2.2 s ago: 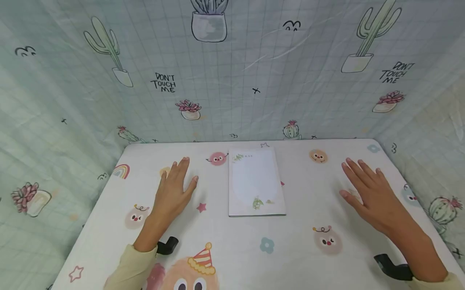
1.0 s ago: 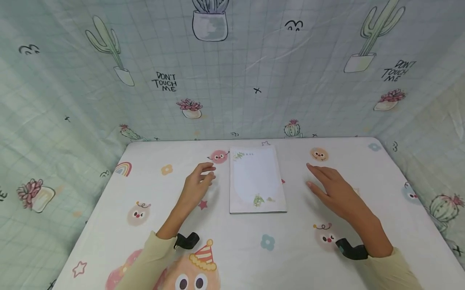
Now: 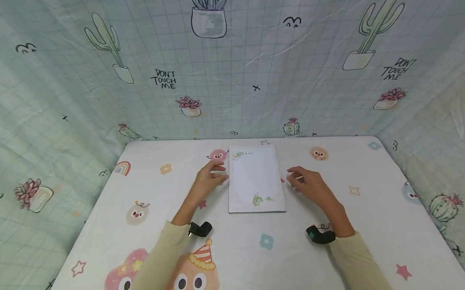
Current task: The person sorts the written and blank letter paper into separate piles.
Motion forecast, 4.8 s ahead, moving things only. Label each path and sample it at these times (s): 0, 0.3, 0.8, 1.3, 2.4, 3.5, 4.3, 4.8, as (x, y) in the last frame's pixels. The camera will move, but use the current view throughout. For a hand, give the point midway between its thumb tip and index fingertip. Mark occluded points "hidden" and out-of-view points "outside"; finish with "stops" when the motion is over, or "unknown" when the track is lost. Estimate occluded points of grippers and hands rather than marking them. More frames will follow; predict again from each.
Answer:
white letter sheet with small green drawings: (256, 177) (256, 177) (256, 177) (255, 174) (255, 167) (265, 166) (285, 167) (290, 166)
left hand: (224, 170) (226, 172) (229, 174) (230, 172) (230, 166) (238, 166) (257, 167) (262, 167)
right hand: (288, 175) (283, 174) (279, 174) (276, 172) (281, 165) (290, 163) (310, 164) (317, 164)

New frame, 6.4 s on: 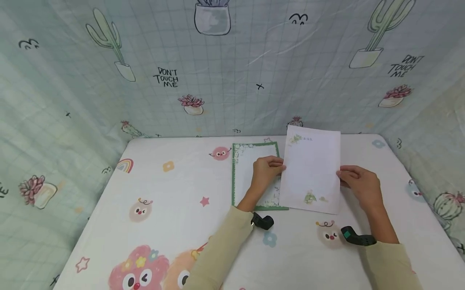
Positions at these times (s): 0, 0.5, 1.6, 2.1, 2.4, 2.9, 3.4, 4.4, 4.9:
white letter sheet with small green drawings: (312, 169) (317, 169) (324, 172) stops
green-bordered letter sheet: (248, 174) (248, 174) (248, 174) (248, 174) (248, 174) (248, 174) (248, 174) (248, 174) (258, 174)
left hand: (284, 164) (290, 165) (299, 171) (297, 172) (299, 172) (294, 166) (264, 158) (226, 167) (228, 172)
right hand: (339, 170) (343, 169) (346, 167) (346, 169) (348, 169) (348, 169) (334, 167) (288, 170) (282, 173)

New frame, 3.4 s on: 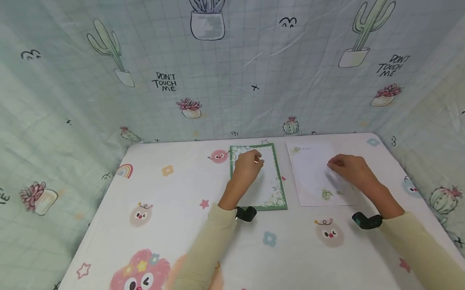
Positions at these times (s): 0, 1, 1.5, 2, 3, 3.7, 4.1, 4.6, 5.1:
green-bordered letter sheet: (259, 177) (259, 177) (254, 172) (253, 171) (246, 171) (233, 173) (224, 174) (218, 174) (213, 176)
left hand: (261, 158) (224, 169) (226, 174) (229, 173) (223, 172) (208, 174) (200, 174) (193, 176) (187, 177)
right hand: (329, 165) (285, 170) (280, 173) (278, 172) (270, 169) (257, 171) (249, 173) (242, 173) (237, 173)

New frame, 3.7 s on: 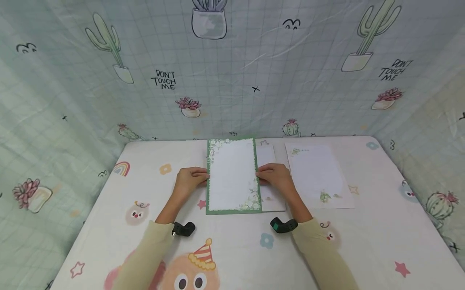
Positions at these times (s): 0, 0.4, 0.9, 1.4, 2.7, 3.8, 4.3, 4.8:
green-bordered letter sheet: (232, 176) (224, 177) (218, 176) (213, 178) (200, 177) stops
left hand: (207, 174) (198, 174) (192, 175) (185, 176) (174, 177) stops
right hand: (256, 172) (248, 173) (241, 174) (236, 174) (221, 175) stops

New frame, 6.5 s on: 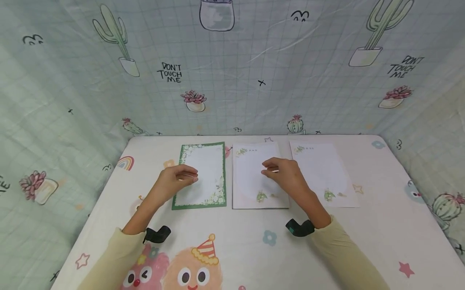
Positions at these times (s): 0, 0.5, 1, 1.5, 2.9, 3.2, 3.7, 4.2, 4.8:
left hand: (195, 177) (205, 178) (215, 178) (220, 175) (231, 170) (231, 170) (233, 170) stops
right hand: (262, 170) (270, 171) (277, 171) (280, 171) (283, 169) (282, 170) (282, 169) (281, 168) (280, 166)

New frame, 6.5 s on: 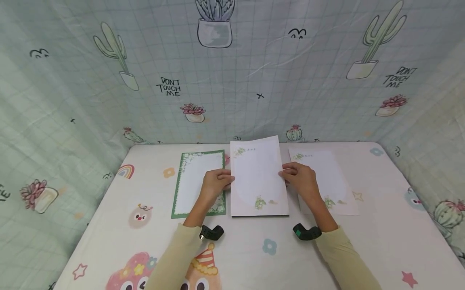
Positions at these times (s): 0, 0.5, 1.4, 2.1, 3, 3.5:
white letter sheet with small green drawings: (257, 177) (263, 175) (273, 176) (287, 175) (298, 176) (304, 175)
left hand: (232, 176) (236, 174) (247, 175) (260, 175) (270, 175) (277, 174)
right hand: (280, 170) (286, 170) (299, 170) (313, 171) (325, 173) (332, 172)

